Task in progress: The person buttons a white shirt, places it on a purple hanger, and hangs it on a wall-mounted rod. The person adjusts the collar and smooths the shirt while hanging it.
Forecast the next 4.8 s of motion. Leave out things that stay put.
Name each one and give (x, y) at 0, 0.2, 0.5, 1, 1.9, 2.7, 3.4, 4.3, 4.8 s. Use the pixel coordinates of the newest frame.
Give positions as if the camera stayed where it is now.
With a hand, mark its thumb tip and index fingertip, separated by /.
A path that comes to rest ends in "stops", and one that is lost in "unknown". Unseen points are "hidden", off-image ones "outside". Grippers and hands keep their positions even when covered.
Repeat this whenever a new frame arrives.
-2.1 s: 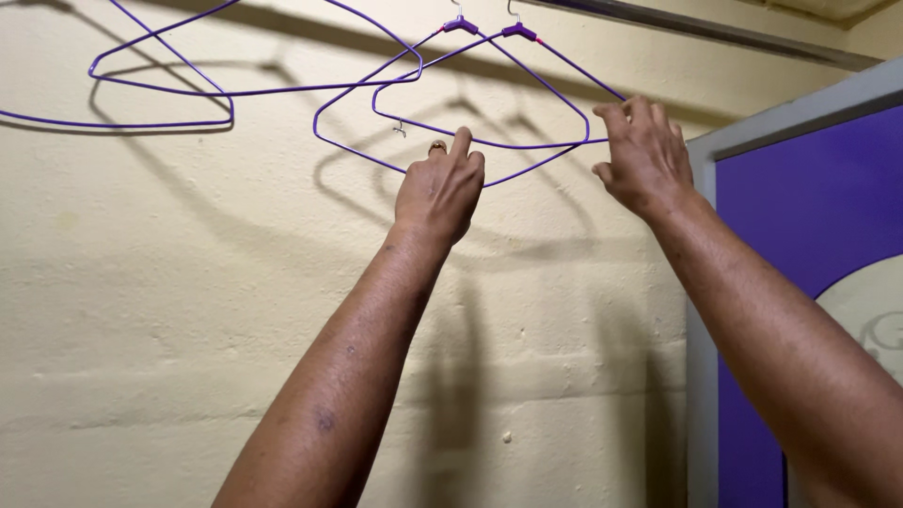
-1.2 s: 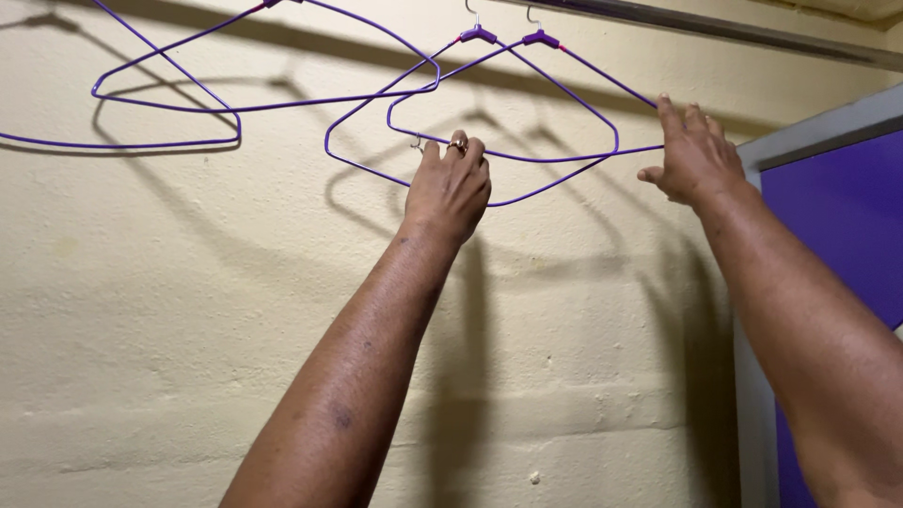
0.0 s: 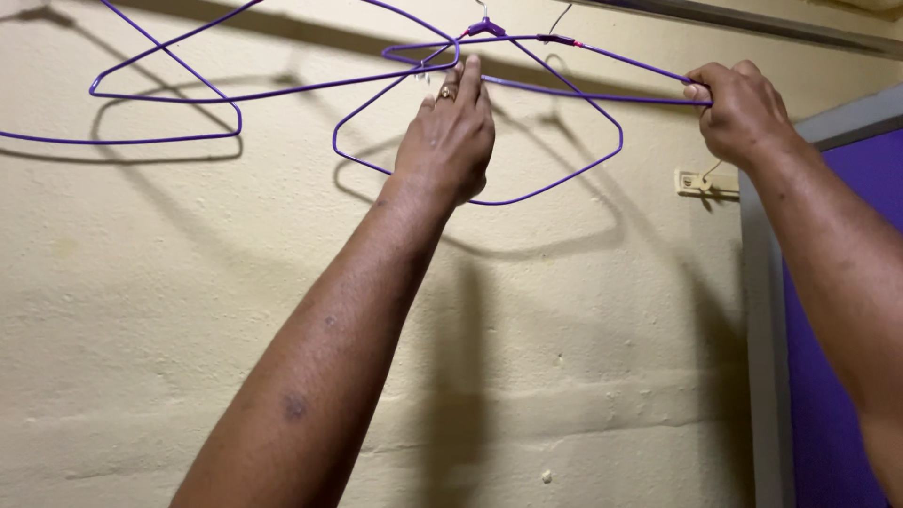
purple wire hanger: (553, 68) (554, 89) (559, 111) (554, 150) (397, 291) outside hidden hidden hidden
left hand: (453, 149)/(471, 82) (454, 161)/(474, 107) (453, 190)/(474, 133) (429, 241)/(452, 180) (179, 502)/(212, 382) unknown
right hand: (685, 86)/(689, 82) (692, 107)/(692, 99) (699, 126)/(704, 114) (693, 171)/(699, 151) (560, 301)/(557, 260) outside/(263, 445) outside unknown

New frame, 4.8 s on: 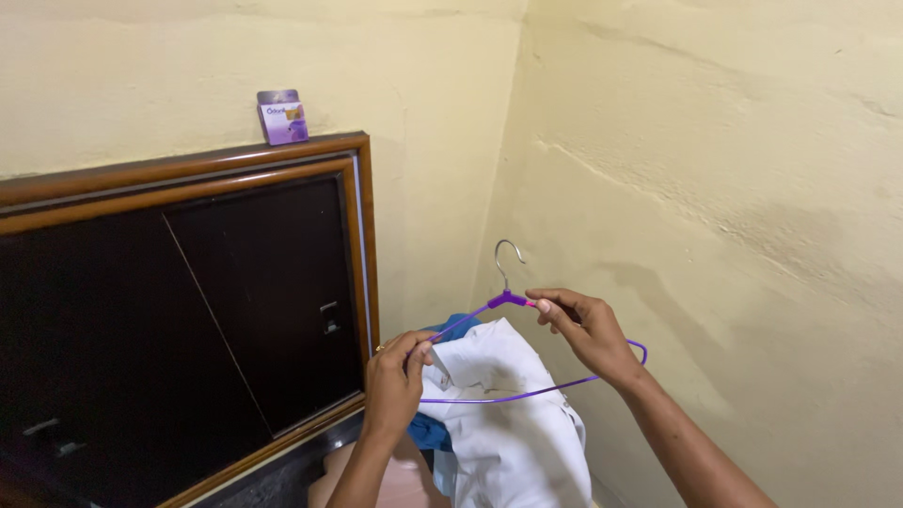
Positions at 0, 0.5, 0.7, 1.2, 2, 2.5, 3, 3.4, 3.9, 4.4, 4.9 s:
purple wire hanger: (508, 350) (513, 335) (518, 330) (518, 319) (516, 320) (512, 326) (509, 338) (510, 353) (525, 353) (539, 360) (569, 369)
white button-up shirt: (505, 423) (505, 423) (505, 423) (505, 423) (484, 374) (477, 364) (478, 376) (480, 398) (503, 401) (518, 417) (520, 448)
left hand: (425, 342)/(432, 334) (433, 330)/(433, 321) (418, 345)/(415, 336) (422, 380)/(398, 377) (411, 377)/(410, 379) (417, 349)/(419, 354) (437, 337)/(437, 342) (453, 335)/(450, 338) (496, 319)/(491, 320) (517, 323)/(510, 321) (502, 336)/(503, 332)
right hand: (541, 305)/(529, 297) (515, 302)/(510, 303) (520, 297)/(518, 298) (509, 294)/(510, 294) (505, 294)/(507, 295) (495, 299)/(497, 302) (492, 302)/(493, 309) (491, 320)/(492, 324) (516, 330)/(515, 333) (536, 335)/(524, 312) (553, 347)/(557, 339)

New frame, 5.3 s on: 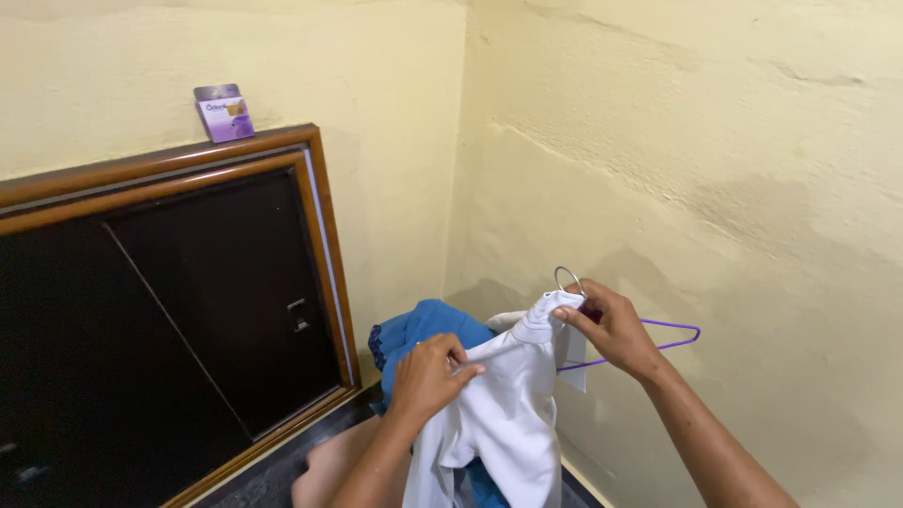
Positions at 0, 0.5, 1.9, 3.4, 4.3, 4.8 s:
purple wire hanger: (567, 339) (631, 362) outside outside outside outside
white button-up shirt: (497, 416) (536, 422) (807, 456) outside (861, 449) (858, 436)
left hand: (482, 371)/(458, 363) (519, 357)/(504, 348) (728, 350)/(707, 336) outside outside/(898, 334) outside/(898, 318)
right hand: (557, 312)/(561, 302) (625, 335)/(627, 323) outside outside outside (821, 460)/(826, 444)

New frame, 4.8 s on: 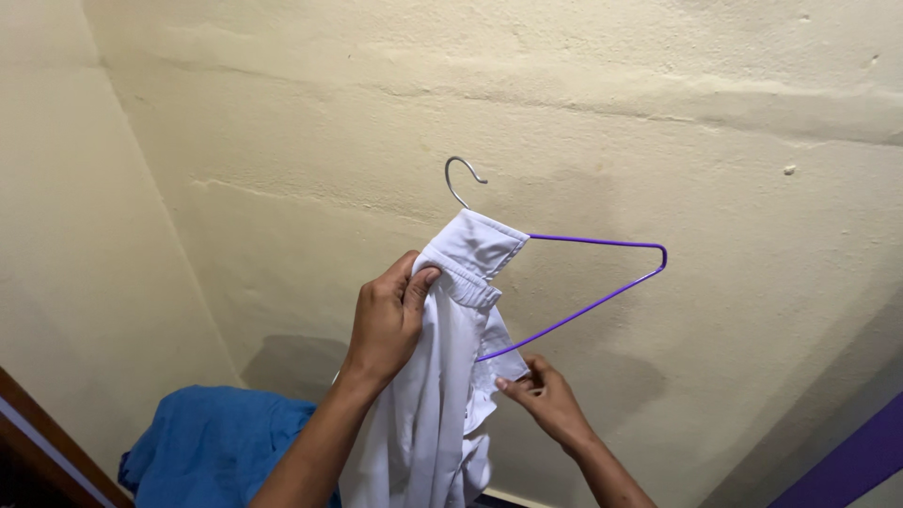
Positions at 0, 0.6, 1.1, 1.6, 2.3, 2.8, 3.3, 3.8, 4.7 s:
purple wire hanger: (487, 294) (441, 313) (425, 327) (421, 332) (440, 332) (475, 339) (471, 345) (466, 363) (445, 332)
white button-up shirt: (430, 381) (427, 398) (431, 404) (430, 405) (442, 408) (470, 409) (459, 408) (460, 413) (437, 405)
left hand: (434, 267)/(433, 276) (387, 293)/(381, 297) (368, 300)/(359, 293) (360, 303)/(356, 290) (390, 319)/(383, 299) (440, 320)/(431, 307) (413, 288)/(407, 308) (451, 346)/(437, 317) (396, 255)/(399, 257)
right hand: (499, 383)/(511, 365) (552, 310)/(548, 315) (571, 276)/(573, 281) (565, 313)/(571, 283) (577, 289)/(582, 298) (534, 290)/(532, 296) (515, 311)/(516, 283) (541, 272)/(533, 278) (526, 295)/(537, 282)

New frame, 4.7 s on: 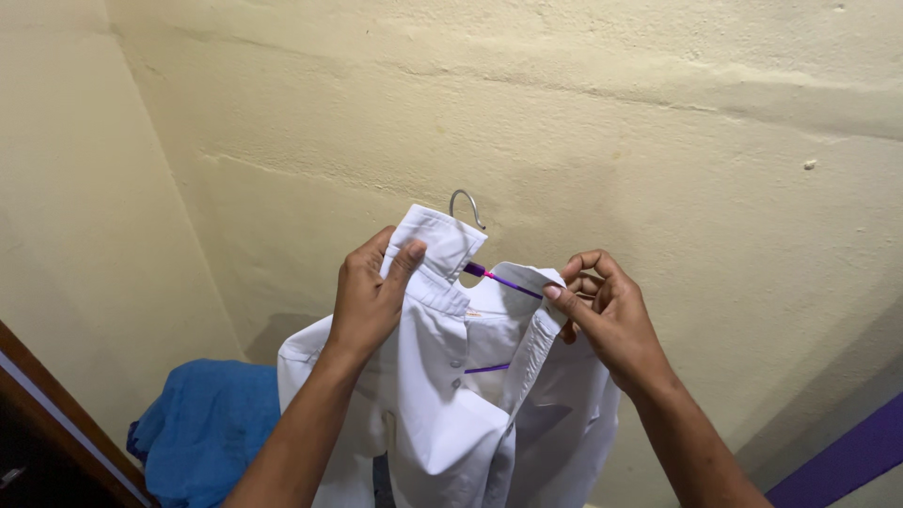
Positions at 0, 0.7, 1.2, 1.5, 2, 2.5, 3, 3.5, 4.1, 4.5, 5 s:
purple wire hanger: (468, 322) (446, 312) (388, 311) (361, 308) (288, 327) (250, 372) (254, 388) (254, 382) stops
white button-up shirt: (459, 395) (435, 395) (394, 396) (366, 401) (298, 432) (252, 472) (261, 454) (263, 433) (259, 424) (266, 428) (265, 432)
left hand: (424, 241)/(426, 245) (411, 244)/(409, 247) (336, 245)/(337, 250) (278, 306)/(251, 271) (110, 359)/(98, 371) (96, 396)/(83, 414) (147, 398)/(138, 411) (168, 396)/(162, 403) (213, 422)/(242, 394) (217, 369)/(214, 368) (257, 421)/(247, 412)
right hand: (552, 289)/(564, 277) (485, 303)/(489, 281) (425, 277)/(431, 283) (406, 264)/(411, 278) (332, 264)/(351, 287) (286, 314)/(308, 329) (277, 339)/(299, 348) (272, 357)/(273, 344) (272, 350)/(266, 343) (272, 349)/(267, 343) (281, 350)/(276, 332)

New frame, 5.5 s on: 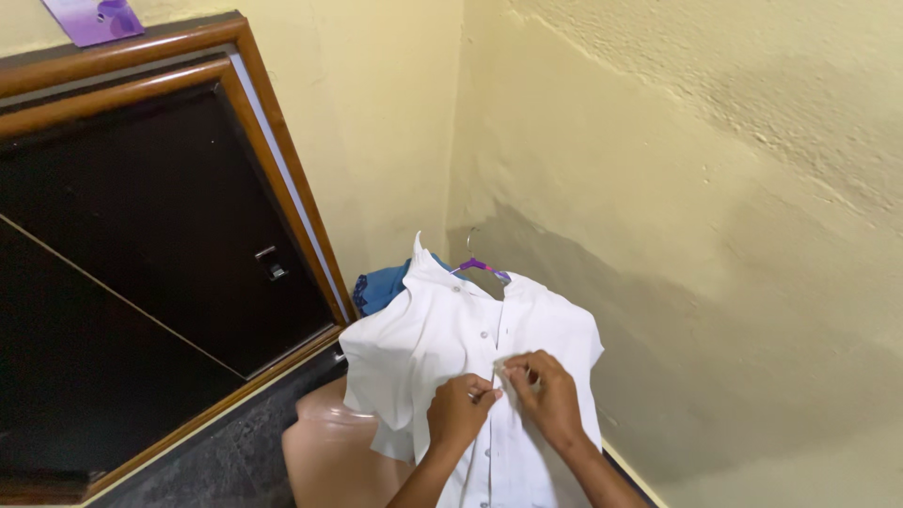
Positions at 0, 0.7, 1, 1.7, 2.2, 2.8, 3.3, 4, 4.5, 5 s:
left hand: (500, 393)/(489, 395) (496, 380)/(491, 383) (495, 382)/(487, 385) (496, 380)/(492, 374) (494, 386)/(493, 385) (494, 380)/(494, 382) (496, 378)/(493, 380) (498, 396)/(484, 378) (502, 408)/(507, 410) (428, 306)/(409, 294)
right hand: (510, 372)/(510, 366) (506, 386)/(506, 387) (504, 392)/(503, 386) (508, 393)/(503, 383) (505, 398)/(500, 387) (505, 388)/(506, 385) (506, 384)/(524, 393) (505, 396)/(529, 370) (530, 390)/(531, 374) (510, 320)/(528, 310)

